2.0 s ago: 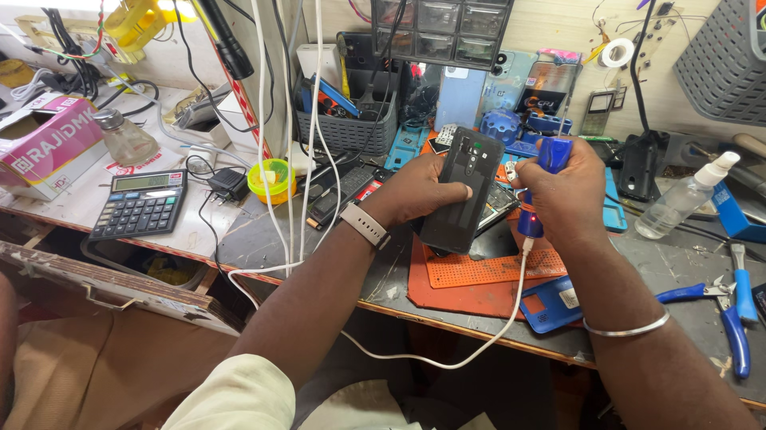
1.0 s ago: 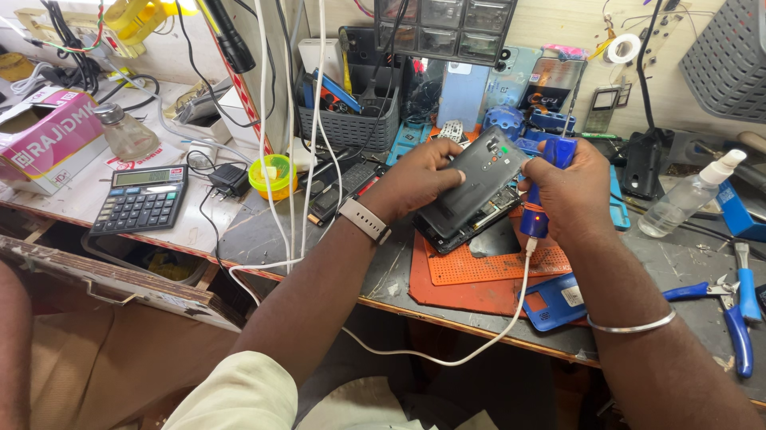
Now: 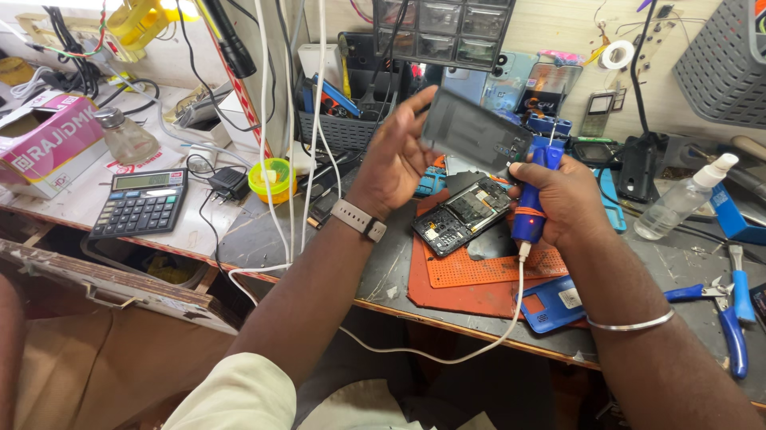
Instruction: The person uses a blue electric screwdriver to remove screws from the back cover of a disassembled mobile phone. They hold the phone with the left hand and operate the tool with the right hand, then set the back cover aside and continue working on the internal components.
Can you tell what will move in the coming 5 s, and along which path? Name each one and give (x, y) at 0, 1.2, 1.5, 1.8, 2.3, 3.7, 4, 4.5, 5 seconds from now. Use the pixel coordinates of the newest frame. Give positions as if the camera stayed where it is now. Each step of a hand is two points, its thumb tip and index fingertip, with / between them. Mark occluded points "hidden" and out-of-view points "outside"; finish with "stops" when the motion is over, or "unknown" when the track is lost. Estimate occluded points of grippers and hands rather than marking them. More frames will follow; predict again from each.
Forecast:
black phone back cover: (475, 133) (388, 122) (388, 120) (389, 122) (389, 122) (391, 123) (393, 122) (398, 125) (400, 125)
blue electric screwdriver: (535, 195) (508, 218) stops
left hand: (415, 121)/(438, 97) (403, 122)/(398, 115) (402, 121)/(400, 115) (403, 121)/(399, 114) (402, 120)/(393, 118) (407, 121)/(404, 117) (408, 121)/(404, 118) (413, 124)/(410, 120) (415, 125)/(411, 120)
right hand: (512, 168)/(522, 163) (468, 179)/(488, 204) (465, 181)/(486, 204) (464, 181)/(483, 201) (474, 171)/(490, 200) (467, 177)/(484, 203) (467, 176)/(484, 203) stops

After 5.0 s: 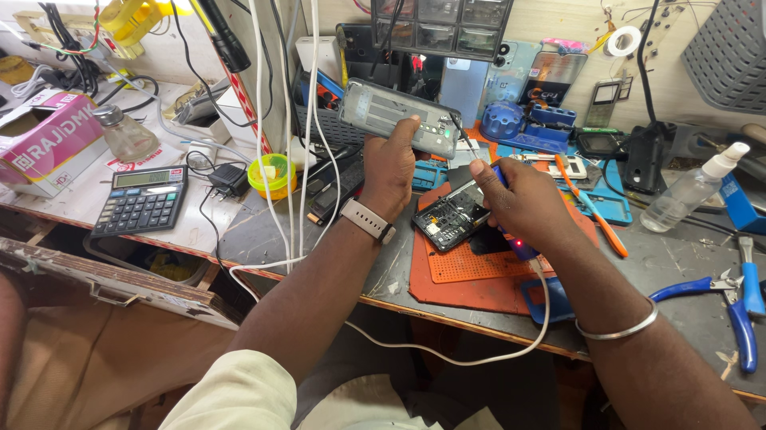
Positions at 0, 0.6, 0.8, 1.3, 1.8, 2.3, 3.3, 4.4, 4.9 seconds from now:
black phone back cover: (400, 118) (400, 121) (400, 121) (406, 122) (406, 123) (411, 125) (424, 134) (436, 146) (450, 158)
blue electric screwdriver: (510, 213) (513, 211) (514, 210) (514, 210) (523, 205) (528, 203) (529, 203) (529, 204) (540, 197)
left hand: (415, 118)/(411, 113) (413, 120)/(410, 118) (414, 119)/(414, 122) (420, 123)/(420, 124) (420, 125)/(420, 124) (424, 128)/(426, 130) (434, 136)/(431, 134) (444, 150)/(445, 156) (456, 169)/(468, 149)
right hand: (472, 165)/(489, 193) (472, 167)/(490, 188) (472, 168)/(491, 188) (470, 169)/(491, 191) (477, 172)/(499, 190) (480, 173)/(502, 184) (479, 176)/(498, 181) (481, 177)/(496, 180) (498, 161)/(514, 177)

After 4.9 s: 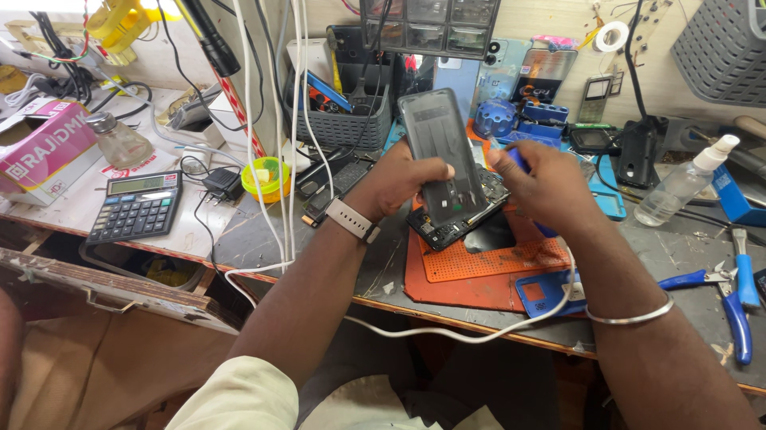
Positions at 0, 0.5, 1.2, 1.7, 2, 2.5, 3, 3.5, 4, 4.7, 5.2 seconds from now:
black phone back cover: (440, 156) (440, 164) (445, 167) (446, 168) (447, 169) (447, 168) (448, 169) (451, 169) (411, 132) (403, 164) (403, 164)
left hand: (446, 167)/(458, 147) (458, 166)/(465, 158) (458, 169)/(461, 158) (459, 172)/(461, 158) (459, 172)/(463, 166) (460, 173)/(461, 163) (459, 175)/(461, 170) (460, 175)/(461, 165) (433, 149)/(436, 153) (473, 231)/(432, 188) (470, 202)/(444, 194)
right hand: (488, 158)/(505, 173) (499, 146)/(509, 159) (478, 162)/(504, 176) (477, 164)/(502, 177) (476, 164)/(503, 177) (476, 163)/(504, 179) (475, 165)/(502, 184) (477, 164)/(505, 183) (509, 139)/(526, 169) (508, 150)/(530, 157) (508, 143)/(526, 157)

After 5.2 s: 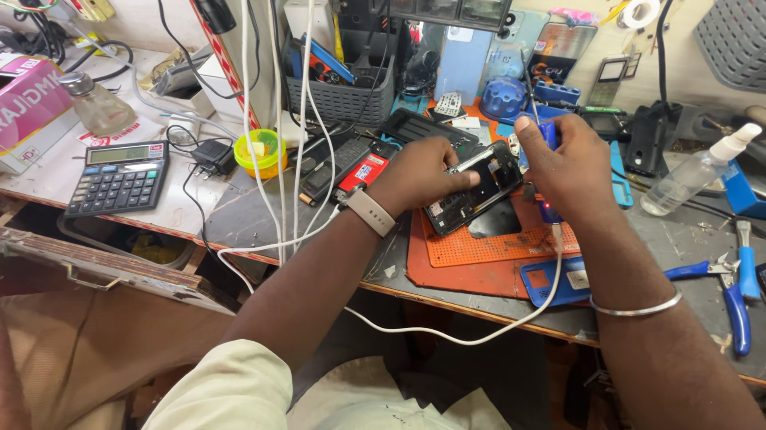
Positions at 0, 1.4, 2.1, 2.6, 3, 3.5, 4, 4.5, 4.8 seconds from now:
blue electric screwdriver: (548, 173) (530, 166) (512, 190) (506, 196) (511, 192) (508, 193) stops
opened phone body with exposed components: (474, 188) (484, 128) (390, 74) (382, 72) (376, 74) (381, 74) (385, 73) (388, 72) (391, 73)
left hand: (475, 184)/(448, 175) (479, 136)/(491, 135) (403, 74)/(403, 61) (392, 72)/(386, 58) (385, 70)/(383, 59) (385, 70)/(383, 62) (390, 73)/(385, 62) stops
right hand: (520, 123)/(537, 138) (509, 133)/(514, 121) (476, 151)/(481, 165) (464, 165)/(471, 175) (471, 156)/(479, 174) (472, 152)/(483, 178) stops

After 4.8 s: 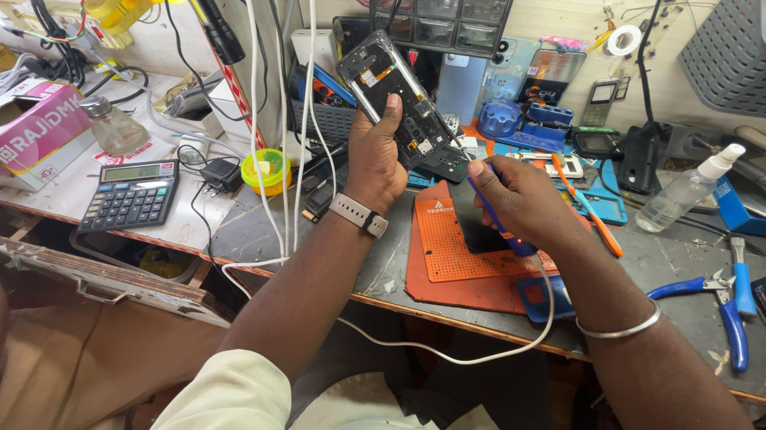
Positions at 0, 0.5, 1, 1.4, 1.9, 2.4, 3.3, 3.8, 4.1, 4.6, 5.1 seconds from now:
blue electric screwdriver: (502, 209) (502, 208) (503, 208) (504, 208) (503, 209) (504, 208) (505, 209) (508, 208) (538, 196) (509, 201) (504, 206)
opened phone body with exposed components: (394, 99) (396, 99) (398, 101) (401, 102) (402, 102) (403, 102) (405, 103) (409, 105) (418, 109) (417, 109) (405, 107)
left hand: (396, 98)/(392, 86) (398, 99)/(395, 88) (400, 100)/(399, 90) (403, 101)/(402, 90) (404, 102)/(403, 90) (404, 102)/(404, 92) (405, 103)/(405, 94) (409, 104)/(409, 93) (416, 106)/(418, 95) (414, 106)/(422, 98) (405, 102)/(410, 94)
right hand: (471, 166)/(479, 192) (471, 164)/(480, 192) (473, 163)/(481, 191) (472, 162)/(480, 190) (472, 163)/(480, 191) (473, 163)/(481, 192) (474, 162)/(480, 192) (491, 152)/(492, 186) (534, 131)/(523, 162) (499, 163)/(485, 166) (488, 170)/(477, 178)

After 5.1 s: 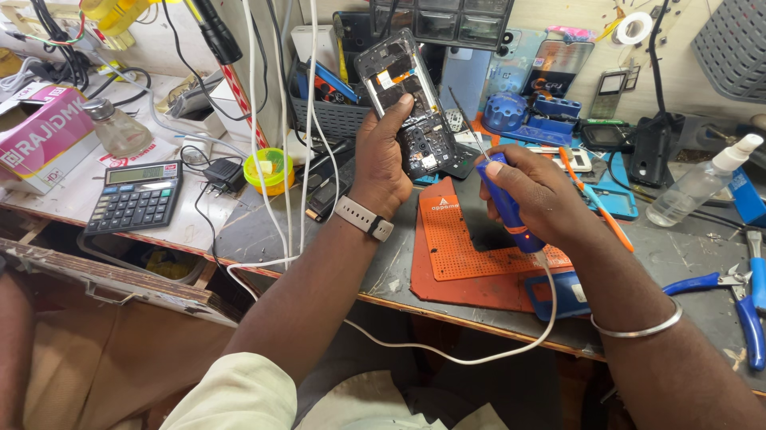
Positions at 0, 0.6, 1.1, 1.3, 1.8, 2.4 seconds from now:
opened phone body with exposed components: (407, 104) (420, 111) (432, 118) (438, 123) (447, 130) (428, 130)
left hand: (407, 99)/(411, 91) (421, 106)/(425, 99) (438, 116)/(443, 109) (446, 120)/(451, 113) (454, 127)/(459, 122) (434, 115)/(441, 103)
right hand: (493, 166)/(481, 174) (489, 167)/(482, 178) (506, 153)/(490, 160) (505, 153)/(490, 157) (508, 148)/(495, 156) (479, 178)/(488, 194)

